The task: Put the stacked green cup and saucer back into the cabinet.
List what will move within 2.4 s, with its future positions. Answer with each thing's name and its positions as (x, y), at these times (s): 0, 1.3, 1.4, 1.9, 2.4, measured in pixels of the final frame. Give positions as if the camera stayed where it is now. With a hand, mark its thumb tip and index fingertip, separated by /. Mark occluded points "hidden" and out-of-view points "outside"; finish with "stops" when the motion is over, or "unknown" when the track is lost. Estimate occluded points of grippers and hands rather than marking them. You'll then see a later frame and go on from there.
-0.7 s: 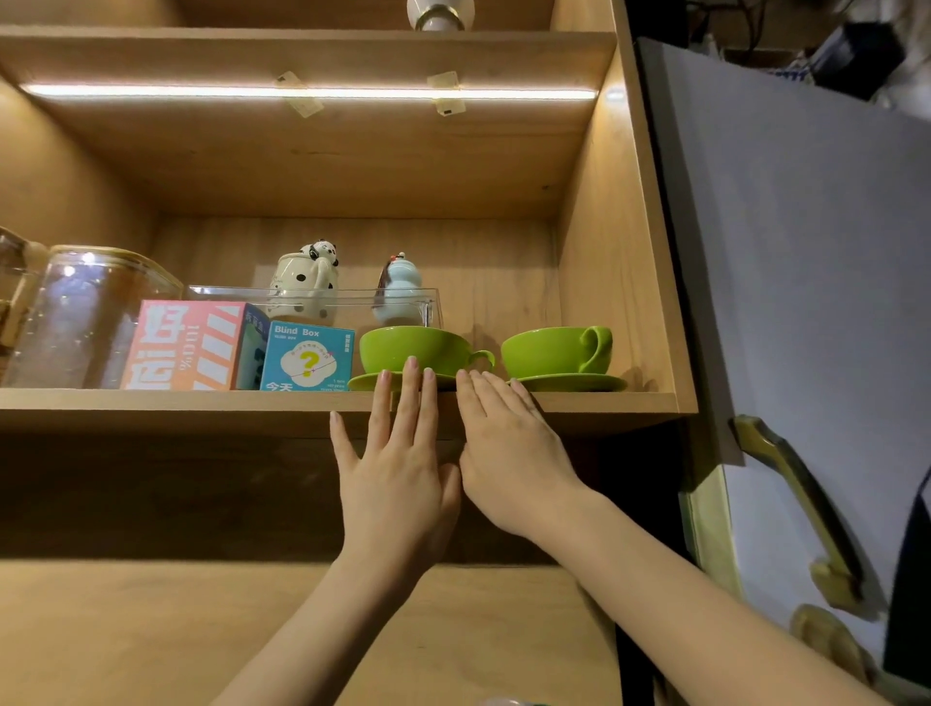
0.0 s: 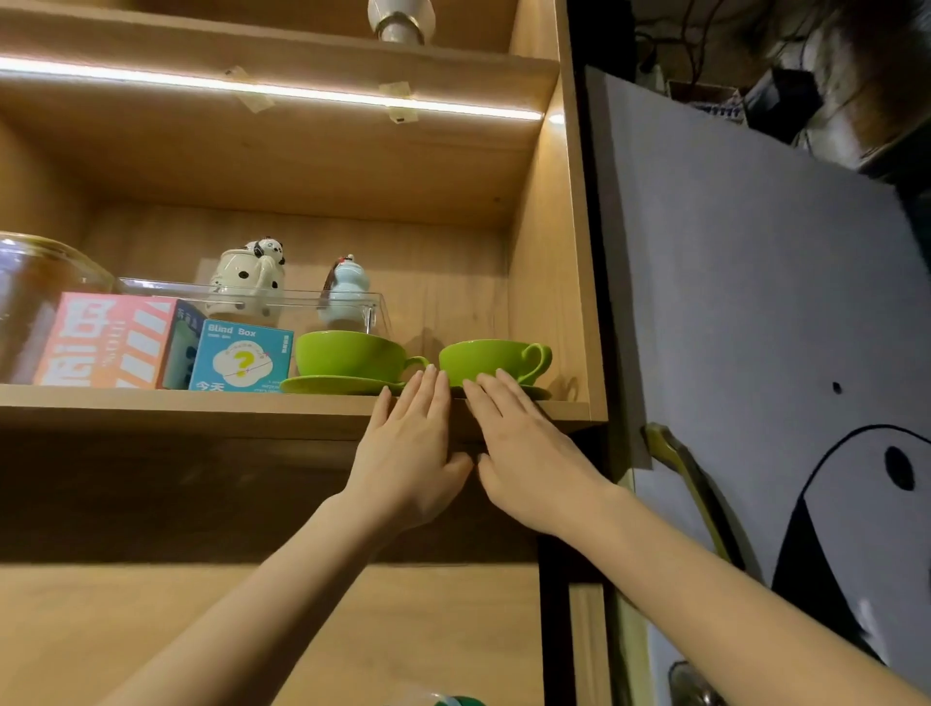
left hand: (468, 438)/(448, 352) (497, 447)/(471, 354) (496, 450)/(471, 355) stops
right hand: (479, 442)/(459, 363) (514, 455)/(517, 365) (512, 453)/(519, 364) (503, 451)/(525, 361) (496, 462)/(524, 361)

